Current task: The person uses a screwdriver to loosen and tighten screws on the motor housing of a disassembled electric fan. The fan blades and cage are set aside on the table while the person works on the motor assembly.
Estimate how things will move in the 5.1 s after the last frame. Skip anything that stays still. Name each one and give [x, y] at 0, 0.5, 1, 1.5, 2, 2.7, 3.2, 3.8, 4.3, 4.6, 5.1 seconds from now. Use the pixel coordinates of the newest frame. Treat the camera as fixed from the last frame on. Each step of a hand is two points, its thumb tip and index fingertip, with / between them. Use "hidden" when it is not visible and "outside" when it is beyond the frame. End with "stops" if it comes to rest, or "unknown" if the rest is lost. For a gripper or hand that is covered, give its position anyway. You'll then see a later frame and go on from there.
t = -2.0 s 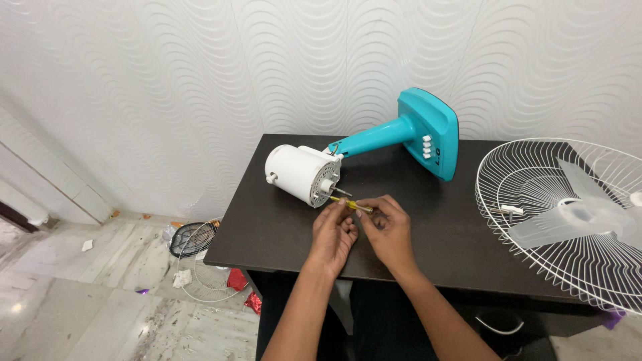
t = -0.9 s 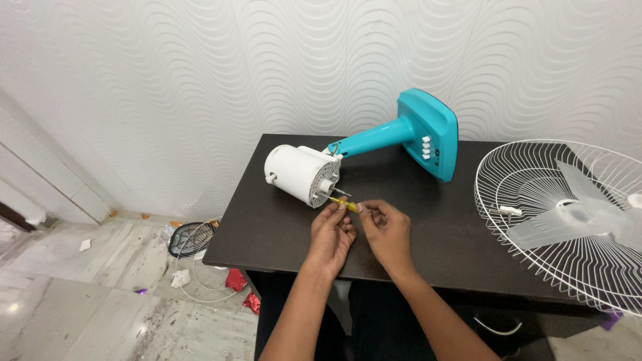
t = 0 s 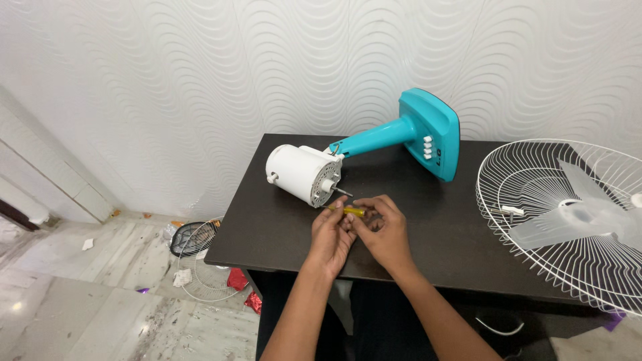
yellow-handled screwdriver: [348, 210] [288, 197] hidden hidden hidden hidden hidden hidden [335, 218] [340, 207] [350, 208]
left hand: [338, 203]/[346, 200] [307, 183]/[298, 179] [292, 175]/[270, 156] [293, 175]/[271, 155] [293, 174]/[271, 154] [292, 175]/[271, 157] [293, 175]/[272, 157] [290, 176]/[272, 158] [311, 196]/[330, 195] [345, 201]/[352, 205] [342, 201]/[348, 204]
right hand: [353, 216]/[356, 206] [343, 216]/[345, 210] [320, 201]/[322, 192] [320, 198]/[323, 189] [319, 197]/[323, 189] [320, 197]/[322, 191] [320, 197]/[321, 192] [325, 195]/[322, 189] [341, 229]/[339, 213] [355, 216]/[351, 207] [354, 216]/[353, 204]

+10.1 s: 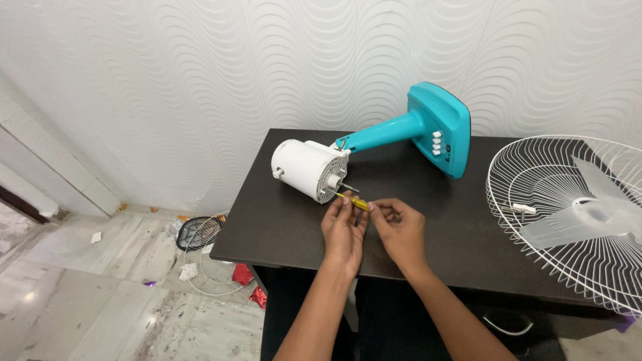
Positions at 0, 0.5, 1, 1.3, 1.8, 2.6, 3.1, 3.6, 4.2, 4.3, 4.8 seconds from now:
yellow-handled screwdriver: [355, 202] [356, 199] [355, 200] [356, 201] [355, 202] [354, 202] [354, 203] [351, 203] [355, 171] [353, 168] [347, 169]
left hand: [346, 199]/[351, 194] [346, 200]/[351, 194] [348, 195]/[352, 198] [348, 198]/[352, 192] [347, 199]/[349, 192] [347, 196]/[350, 192] [348, 197]/[349, 193] [355, 208]/[366, 208] [291, 165]/[270, 156] stops
right hand: [369, 209]/[371, 202] [371, 208]/[370, 199] [370, 211]/[368, 199] [368, 211]/[367, 198] [365, 212]/[368, 200] [364, 214]/[363, 203] [365, 213]/[367, 203] [363, 212]/[364, 201] [364, 166]/[364, 159] [362, 162]/[361, 156] [351, 161]/[351, 155]

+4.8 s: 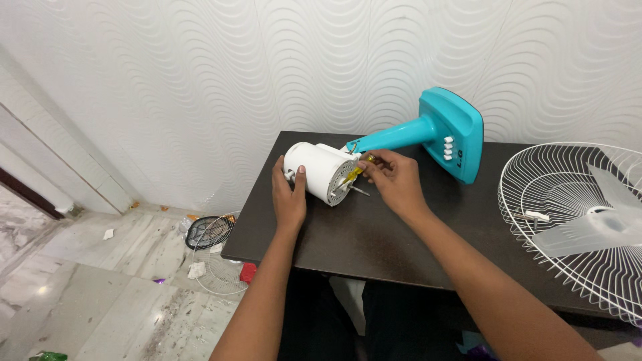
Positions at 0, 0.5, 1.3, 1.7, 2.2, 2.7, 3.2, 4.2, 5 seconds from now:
yellow-handled screwdriver: [356, 171] [353, 170] [351, 160] [350, 163] [361, 172] [343, 197] [334, 199] [416, 195] [537, 194]
left hand: [302, 167]/[282, 157] [301, 167]/[282, 157] [301, 167]/[281, 157] [301, 167]/[281, 157] [302, 168]/[281, 158] [300, 168]/[280, 157] [300, 167]/[280, 158] [306, 180]/[297, 166] [444, 247]/[445, 221]
right hand: [360, 164]/[361, 158] [355, 160]/[359, 154] [351, 142]/[351, 144] [350, 147]/[352, 147] [362, 141]/[357, 147] [339, 204]/[338, 190] [341, 196]/[337, 191] [397, 198]/[398, 195] [516, 199]/[517, 197]

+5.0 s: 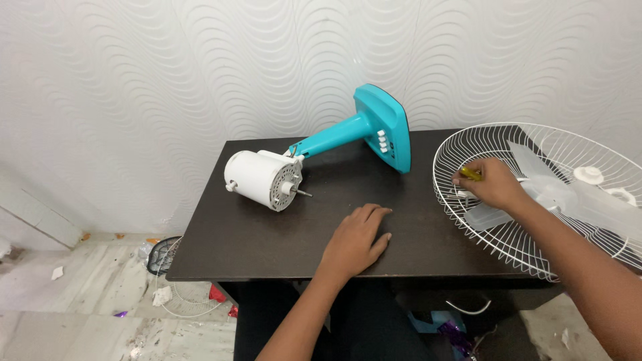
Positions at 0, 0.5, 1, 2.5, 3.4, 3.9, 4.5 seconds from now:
yellow-handled screwdriver: [470, 174] [465, 174] [464, 176] [316, 186] [312, 187] stops
left hand: [388, 236]/[387, 211] [389, 236]/[388, 211] [390, 237]/[388, 211] [287, 189]/[274, 160] [280, 184]/[274, 161] stops
right hand: [453, 182]/[454, 179] [448, 184]/[455, 177] [452, 188]/[457, 181] [319, 192]/[316, 186] [314, 194]/[311, 182] [315, 192]/[311, 182] [316, 186]/[313, 183]

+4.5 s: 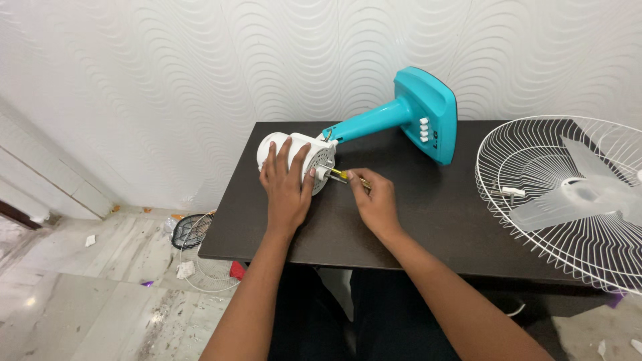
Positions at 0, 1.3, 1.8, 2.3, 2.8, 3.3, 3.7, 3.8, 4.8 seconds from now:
left hand: [313, 170]/[308, 146] [350, 168]/[357, 174] [350, 168]/[360, 178] [349, 169]/[357, 172] [350, 169]/[356, 172] [351, 170]/[355, 170] stops
right hand: [350, 173]/[346, 170] [372, 175]/[374, 169] [367, 179]/[368, 173] [365, 185]/[364, 177] [366, 184]/[366, 172] [367, 183]/[370, 171] [368, 182]/[369, 173] [370, 179]/[371, 172] [372, 179]/[371, 168]

